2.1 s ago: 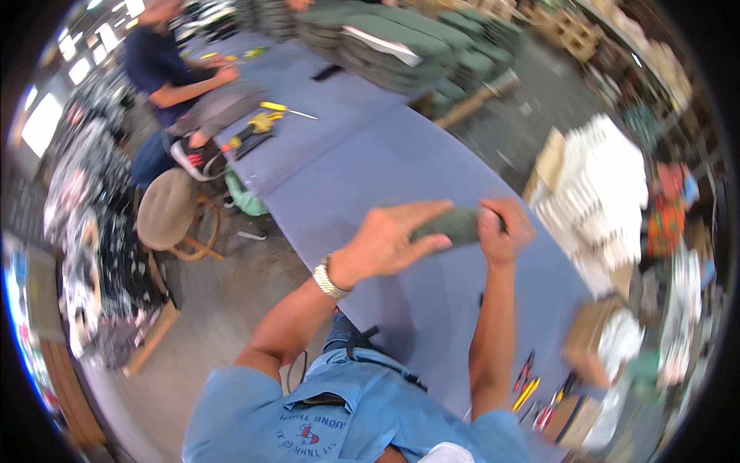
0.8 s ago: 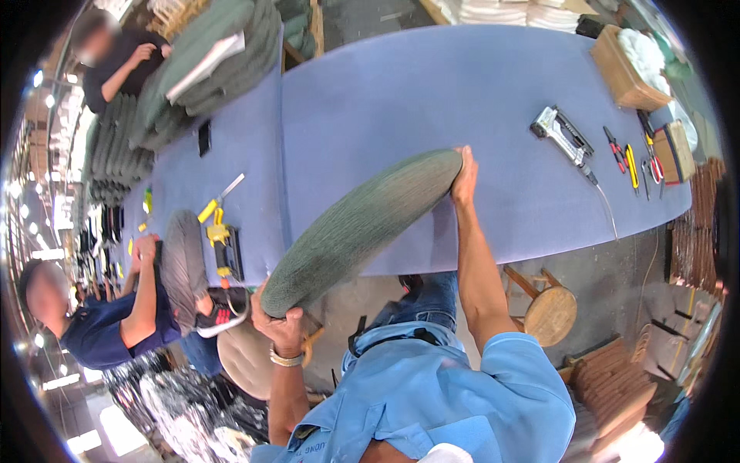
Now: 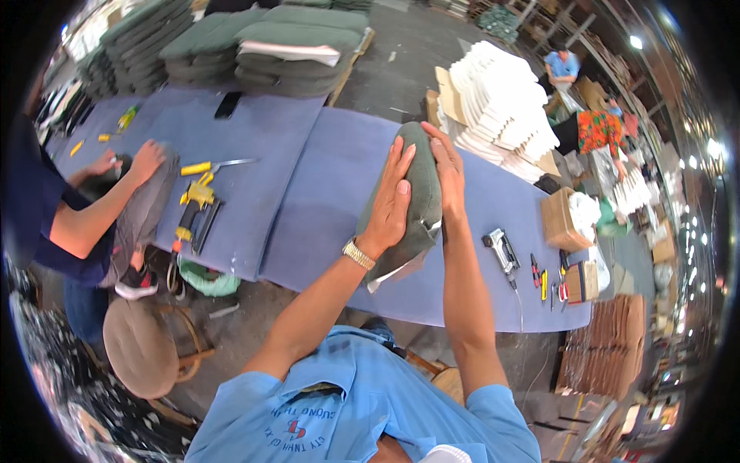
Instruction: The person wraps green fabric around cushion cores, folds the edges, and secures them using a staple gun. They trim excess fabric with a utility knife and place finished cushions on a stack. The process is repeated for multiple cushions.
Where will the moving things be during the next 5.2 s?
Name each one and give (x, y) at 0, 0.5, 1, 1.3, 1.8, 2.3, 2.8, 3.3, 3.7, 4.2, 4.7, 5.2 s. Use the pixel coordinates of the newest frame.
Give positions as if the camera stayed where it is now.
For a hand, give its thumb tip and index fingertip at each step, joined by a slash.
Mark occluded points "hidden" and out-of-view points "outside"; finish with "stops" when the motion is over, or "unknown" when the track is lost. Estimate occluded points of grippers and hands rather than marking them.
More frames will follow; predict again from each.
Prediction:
green fabric-covered cushion: (410, 208) (416, 202) (411, 230) (408, 227) (421, 225) (413, 223) (418, 211) (425, 201) (434, 204) (437, 200) (437, 200) (433, 196)
silver pneumatic staple gun: (502, 252) (502, 252) (502, 252) (502, 252) (502, 252) (502, 252) (502, 252) (502, 252) (502, 252) (495, 248) (471, 169) (466, 166)
left hand: (407, 182)/(408, 145) (401, 192)/(400, 179) (408, 165)/(397, 170) (416, 173)/(385, 165) (414, 173)/(401, 162) (400, 159)/(392, 156) (403, 172)/(402, 167) (406, 152)/(409, 153) (428, 160)/(424, 155) (435, 169)/(428, 151) (436, 177)/(429, 153) (440, 180)/(433, 154)
right hand: (435, 140)/(421, 126) (458, 172)/(448, 149) (410, 173)/(414, 158) (409, 166)/(409, 151) (414, 157)/(412, 152) (400, 148)/(398, 151) (414, 158)/(409, 166) (428, 164)/(423, 173) (450, 203)/(450, 198) (498, 263)/(502, 235) (474, 183)/(458, 159) (477, 180)/(449, 155)

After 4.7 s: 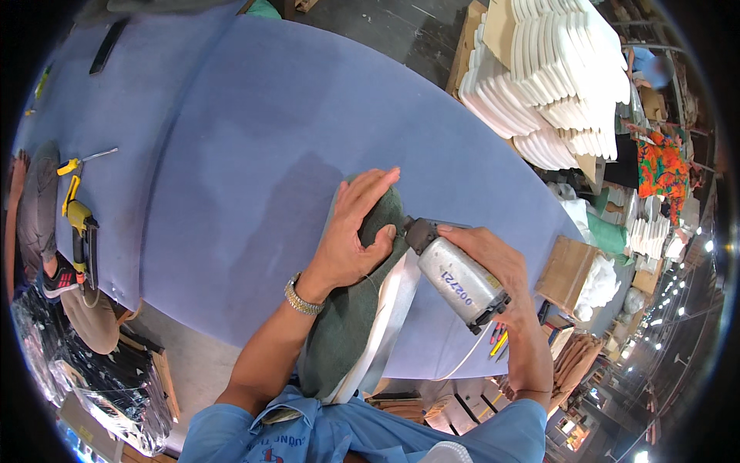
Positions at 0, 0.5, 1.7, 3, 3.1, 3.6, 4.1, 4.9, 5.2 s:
green fabric-covered cushion: (356, 303) (350, 292) (341, 286) (288, 462) (286, 461) (263, 442) (272, 440) (297, 292) (301, 290)
silver pneumatic staple gun: (456, 273) (451, 263) (443, 246) (431, 321) stops
left hand: (386, 231)/(393, 172) (390, 240)/(400, 175) (394, 163)/(392, 192) outside outside (266, 456)/(225, 437) (275, 443)/(247, 426) (257, 382)/(231, 346) (280, 353)/(252, 310)
right hand: (444, 303)/(442, 227) (447, 313)/(423, 217) (424, 270)/(400, 194) outside unknown

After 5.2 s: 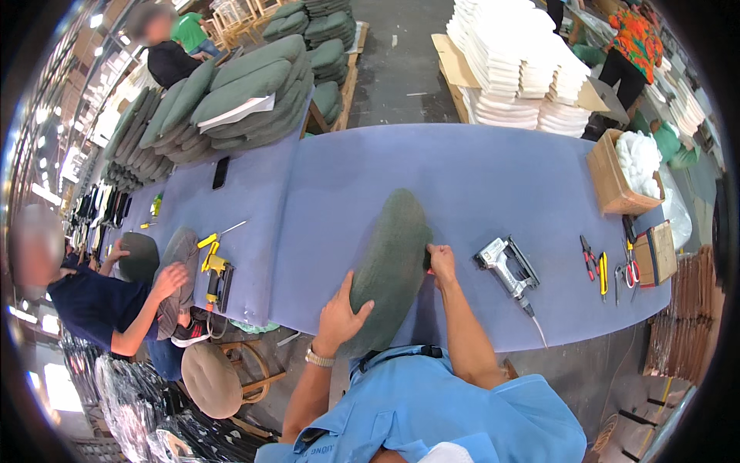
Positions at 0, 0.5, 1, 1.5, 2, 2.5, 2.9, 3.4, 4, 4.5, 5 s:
green fabric-covered cushion: (390, 272) (386, 275) (384, 271) (373, 277) (382, 276) (374, 279) (347, 275) (317, 265) (315, 268) (305, 262) (301, 260)
left hand: (374, 302)/(349, 270) (402, 212)/(379, 200) (360, 304)/(337, 281) (347, 323)/(327, 325) (357, 264)/(342, 244) (371, 354)/(358, 325) (372, 337)/(334, 312) (337, 321)/(306, 312) (328, 326)/(301, 318) (314, 331)/(294, 317) (303, 333)/(287, 318)
right hand: (429, 243)/(429, 251) (430, 224)/(426, 236) (434, 223)/(432, 236) (387, 264)/(399, 272) (406, 302)/(409, 317) (402, 313)/(412, 328) (331, 292)/(337, 300) (324, 320)/(321, 311) (311, 311)/(324, 309) (292, 317)/(305, 315) (291, 321)/(302, 321)

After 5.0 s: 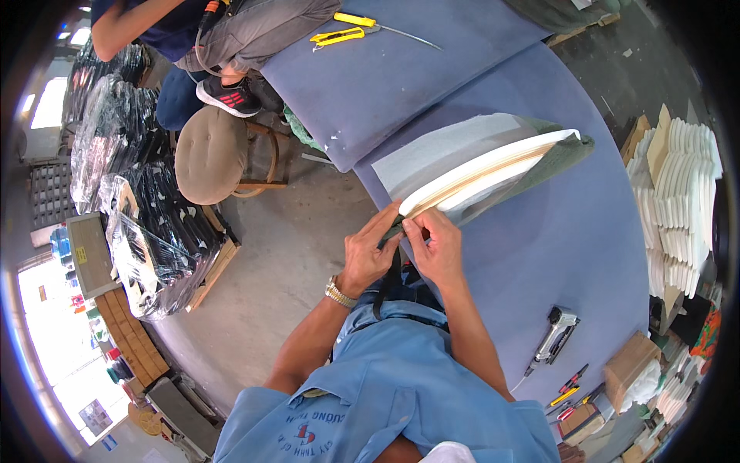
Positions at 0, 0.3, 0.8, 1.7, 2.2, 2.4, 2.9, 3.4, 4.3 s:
green fabric-covered cushion: (483, 171) (481, 173) (494, 194) (498, 198) (500, 204) (499, 206) (493, 211) (497, 186) (499, 192)
silver pneumatic staple gun: (556, 336) (556, 336) (556, 336) (550, 317) (457, 282) (454, 286) (445, 289) (429, 278) (450, 293)
left hand: (398, 234)/(399, 203) (405, 239)/(391, 203) (417, 245)/(400, 215) (429, 246)/(413, 208) (420, 255)/(419, 211) (425, 259)/(419, 212) (413, 262)/(417, 217) (405, 241)/(410, 198) (418, 242)/(406, 202)
right hand: (407, 220)/(418, 229) (409, 226)/(417, 233) (422, 249)/(424, 248) (545, 313)/(553, 306) (440, 299)/(449, 279) (438, 300)/(447, 279) (428, 304)/(438, 280) (416, 287)/(425, 266) (436, 304)/(449, 286)

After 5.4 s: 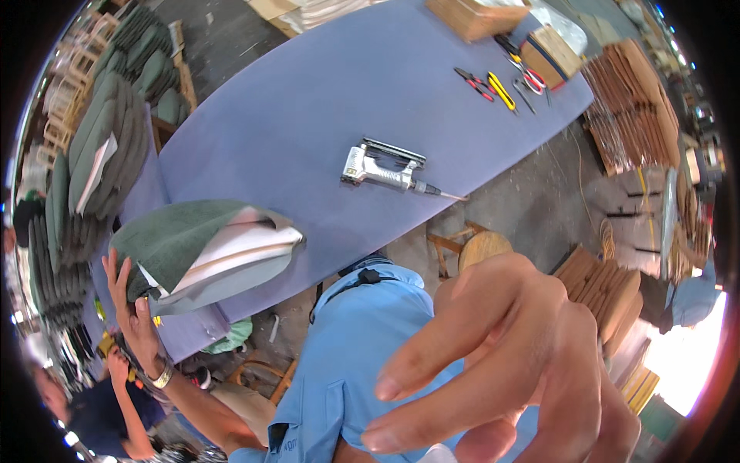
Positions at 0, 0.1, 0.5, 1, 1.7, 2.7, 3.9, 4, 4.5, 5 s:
green fabric-covered cushion: (208, 252) (205, 245) (239, 183) (264, 125) (283, 244) (256, 200) (253, 188) stops
yellow utility knife: (501, 91) (501, 91) (501, 91) (482, 84) (420, 11) (225, 160) (241, 161) (242, 160) (248, 164) (252, 170)
left hand: (141, 293)/(126, 261) (135, 259)/(120, 232) (139, 197)/(108, 190) (185, 163)/(169, 176) (200, 203)/(198, 217) (220, 181)/(210, 177) stops
right hand: outside outside (422, 151)/(420, 139) (477, 92)/(482, 84) (445, 2)/(445, 7) (215, 162)/(222, 157) (229, 166)/(240, 159) (230, 165)/(240, 158) (231, 168)/(237, 161) (234, 173)/(240, 165)

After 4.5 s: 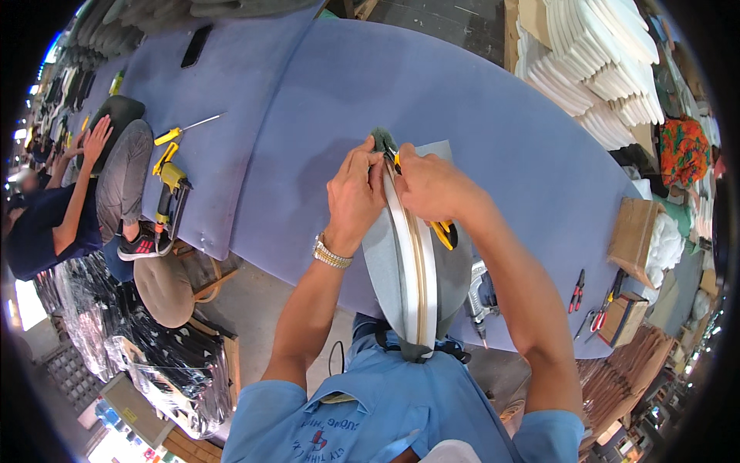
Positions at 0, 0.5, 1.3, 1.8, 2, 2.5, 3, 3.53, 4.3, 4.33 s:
green fabric-covered cushion: (414, 252) (412, 255) (410, 254) (410, 254) (410, 254) (410, 254) (347, 254) (359, 289) stops
yellow utility knife: (425, 206) (421, 213) (415, 217) (491, 230) (513, 249) (514, 257) stops
small fabric scrap: hidden hidden (338, 148) (331, 172) hidden hidden hidden hidden hidden hidden
left hand: (377, 162)/(374, 157) (373, 162)/(371, 159) (332, 148)/(332, 147) (322, 178)/(321, 161) (392, 210)/(401, 195) (461, 300)/(475, 275) (329, 270)/(318, 255) (348, 310)/(338, 289) (251, 359)/(248, 351) (252, 357)/(249, 349)
right hand: (402, 177)/(413, 174) (401, 186)/(410, 179) (396, 196)/(404, 184) (485, 207)/(476, 217) (509, 243)/(518, 238) (472, 271)/(464, 274) (449, 318)/(447, 311) (409, 362)/(408, 362) (365, 343)/(363, 343) (367, 334)/(366, 333)

